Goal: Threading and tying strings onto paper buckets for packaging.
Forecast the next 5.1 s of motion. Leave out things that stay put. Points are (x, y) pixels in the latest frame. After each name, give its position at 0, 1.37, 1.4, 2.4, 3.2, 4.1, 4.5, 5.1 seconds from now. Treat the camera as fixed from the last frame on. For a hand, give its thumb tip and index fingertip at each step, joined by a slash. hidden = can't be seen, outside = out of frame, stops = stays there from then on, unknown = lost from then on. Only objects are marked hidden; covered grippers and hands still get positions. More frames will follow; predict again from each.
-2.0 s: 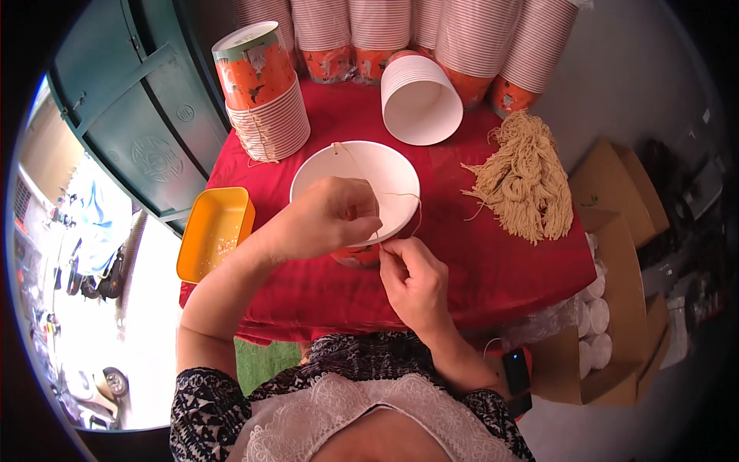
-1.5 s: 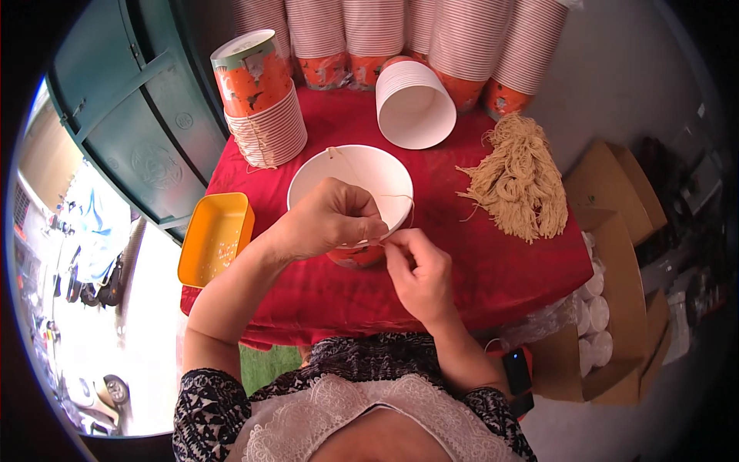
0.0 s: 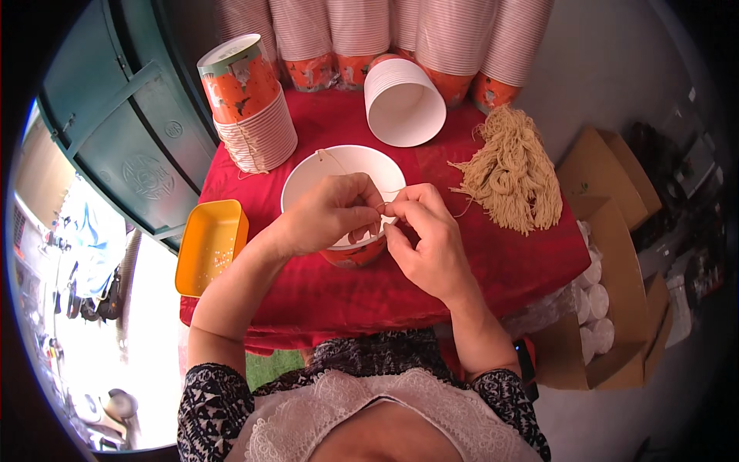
tan twine string: (390, 193) (392, 191) (392, 191) (389, 197) (385, 189) (386, 191) (376, 190) (378, 195)
left hand: (374, 218)/(376, 217) (377, 219)/(377, 211) (377, 219)/(377, 211) (377, 220)/(377, 221) (368, 224)/(370, 215) (370, 226)/(364, 217) (361, 217)/(358, 217) (359, 212)/(358, 208)
right hand: (391, 226)/(391, 213) (393, 220)/(394, 213) (393, 220)/(393, 212) (388, 231)/(395, 227) (394, 218)/(393, 210) (383, 225)/(386, 221) (387, 236)/(388, 231) (385, 229)/(390, 226)

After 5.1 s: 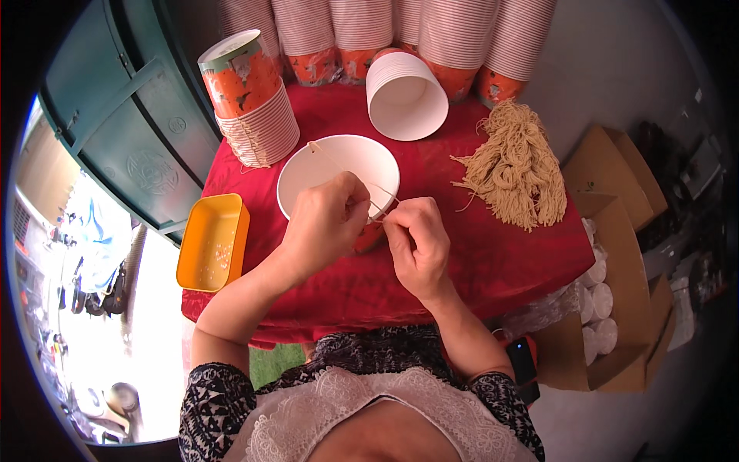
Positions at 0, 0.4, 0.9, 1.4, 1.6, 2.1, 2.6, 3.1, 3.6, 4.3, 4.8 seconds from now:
orange Halloween paper bucket: (339, 189) (339, 189) (339, 189) (339, 189) (339, 189) (339, 189) (339, 189) (341, 191) (298, 166) (145, 143) (163, 80)
tan twine string: (379, 187) (374, 189) (373, 190) (372, 184) (369, 180) (371, 180) (383, 176) (366, 170) (296, 167) (206, 167) (192, 131)
left hand: (359, 205)/(359, 200) (360, 227)/(357, 219) (362, 216)/(366, 208) (365, 214)/(364, 206) (362, 222)/(364, 212) (358, 224)/(360, 223) (349, 225)/(349, 233) (338, 226)/(341, 204) (289, 249)/(280, 230) (130, 217)/(123, 218) (120, 80)/(119, 79)
right hand: (386, 222)/(390, 219) (379, 213)/(386, 210) (384, 214)/(384, 214) (378, 219)/(379, 222) (380, 216)/(375, 220) (385, 211)/(389, 216) (401, 200)/(408, 205) (382, 223)/(378, 196) (394, 197)/(391, 191) (319, 192)/(340, 140) (362, 185)/(363, 163)

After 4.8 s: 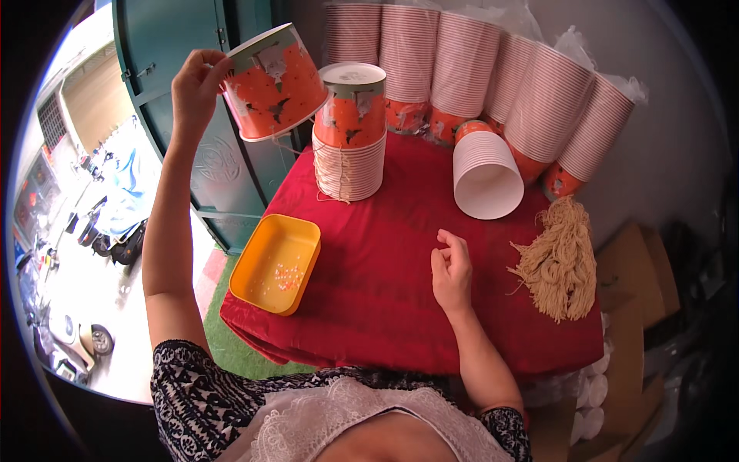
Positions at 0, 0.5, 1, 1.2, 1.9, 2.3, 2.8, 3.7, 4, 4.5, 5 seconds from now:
orange Halloween paper bucket: (271, 83) (273, 65) (336, 62) (344, 70) (347, 93) (348, 94) (345, 96) (346, 101) stops
tan twine string: (289, 148) (292, 130) hidden hidden hidden hidden hidden hidden hidden hidden hidden
left hand: (227, 63)/(225, 61) (228, 47)/(228, 47) (302, 41)/(298, 40) (315, 46)/(311, 44) (330, 67)/(325, 64) (334, 66)/(329, 61) (332, 66)/(327, 63) (331, 73)/(327, 70) (332, 75)/(327, 72) (331, 76)/(323, 75) (330, 79)/(321, 76)
right hand: (435, 252)/(441, 232) (428, 256)/(429, 240) (419, 262)/(418, 252) (419, 263)/(416, 256) (416, 264)/(412, 262) unknown

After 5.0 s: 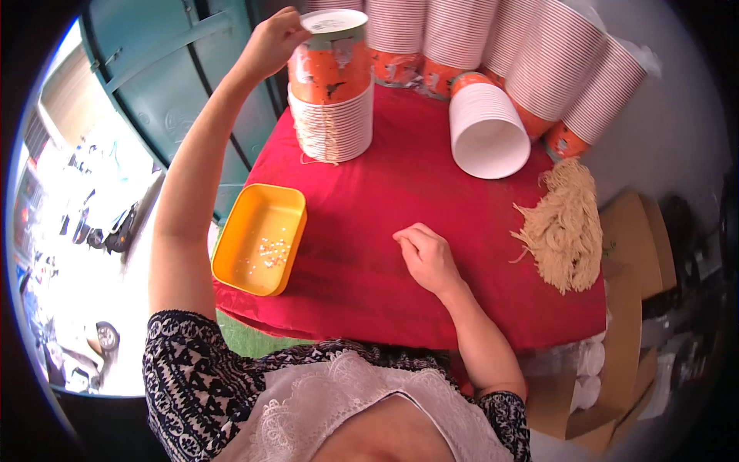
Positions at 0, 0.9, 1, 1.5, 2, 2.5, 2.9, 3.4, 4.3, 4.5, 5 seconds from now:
orange Halloween paper bucket: (491, 148) (480, 146) (480, 144) (479, 147) (488, 182) (467, 218) (444, 225) (436, 214) (437, 215) (434, 220) (436, 227)
left hand: (307, 33)/(296, 31) (447, 141)/(432, 133) (449, 134)/(436, 130) (445, 133)/(440, 132) (458, 154)/(460, 136) (441, 279)/(448, 187) (422, 271)/(443, 199) (409, 261)/(435, 195) (410, 263)/(449, 209) (411, 267)/(450, 213) (420, 272)/(449, 222)
right hand: (404, 238)/(400, 236) (509, 154)/(523, 145) (509, 148)/(522, 141) (515, 148)/(518, 146) (524, 188)/(521, 187) (500, 231)/(486, 238) (484, 240)/(480, 231) (464, 245)/(466, 234) (456, 252)/(461, 245) (462, 246)/(458, 239) (461, 278)/(454, 269)

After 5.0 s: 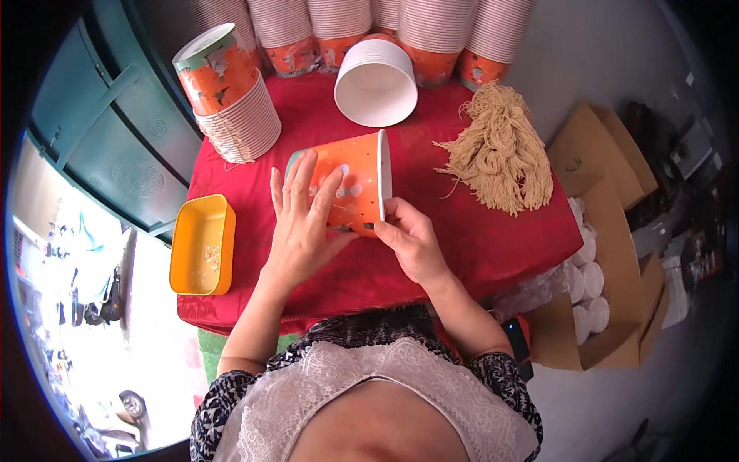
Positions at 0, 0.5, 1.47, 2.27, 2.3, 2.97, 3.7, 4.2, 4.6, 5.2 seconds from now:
orange Halloween paper bucket: (342, 184) (336, 187) (353, 182) (286, 189) stops
tan twine string: hidden hidden hidden hidden hidden hidden (439, 193) (410, 222) (400, 219) (399, 213)
left hand: (343, 232)/(340, 172) (344, 243)/(343, 232) (337, 237)/(330, 232) (190, 242)/(187, 245) (191, 243)/(189, 247) (222, 227)/(228, 216) (377, 251)/(366, 254) (313, 244)/(314, 255) (243, 239)/(253, 257) (248, 239)/(257, 258)
right hand: (377, 224)/(370, 218) (360, 233)/(358, 227) (342, 241)/(349, 233) (328, 215)/(323, 196) (334, 214)/(330, 192) (446, 196)/(449, 193) (381, 248)/(390, 245) (351, 262)/(361, 263) (329, 238)/(342, 245) (328, 233)/(340, 238)

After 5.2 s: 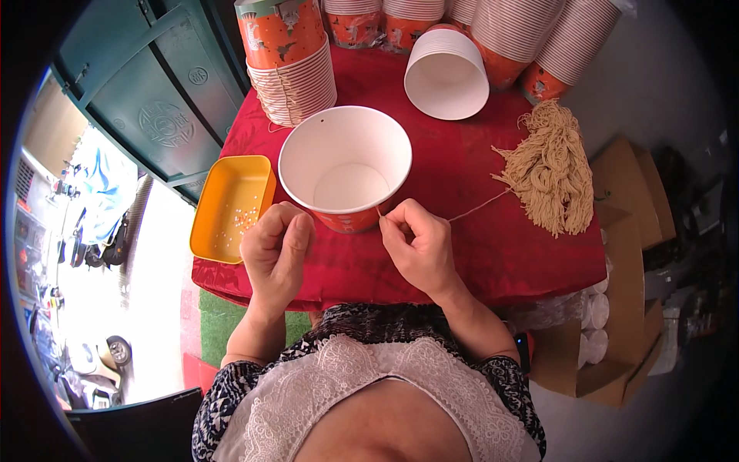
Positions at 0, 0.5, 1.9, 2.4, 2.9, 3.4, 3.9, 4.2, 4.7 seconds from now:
orange Halloween paper bucket: (345, 167) (345, 167) (345, 167) (345, 167) (345, 167) (368, 158) (379, 160) stops
tan twine string: (462, 215) (462, 212) (461, 218) (459, 217) (463, 216) (488, 207) (504, 197) (503, 199) (498, 200)
left hand: (302, 215)/(305, 237) (341, 179)/(356, 162) (346, 194)/(345, 186) (351, 191)/(365, 177) (367, 202)/(367, 201) (394, 189)/(392, 188) (422, 167)/(413, 171) (432, 168)/(426, 180) (424, 141)/(431, 147)
right hand: (383, 221)/(397, 230) (380, 207)/(388, 217) (384, 223)/(393, 228) (381, 216)/(390, 220) (384, 203)/(392, 219) (417, 171)/(414, 199) (430, 163)/(430, 183) (423, 176)/(418, 186) (427, 171)/(420, 189)

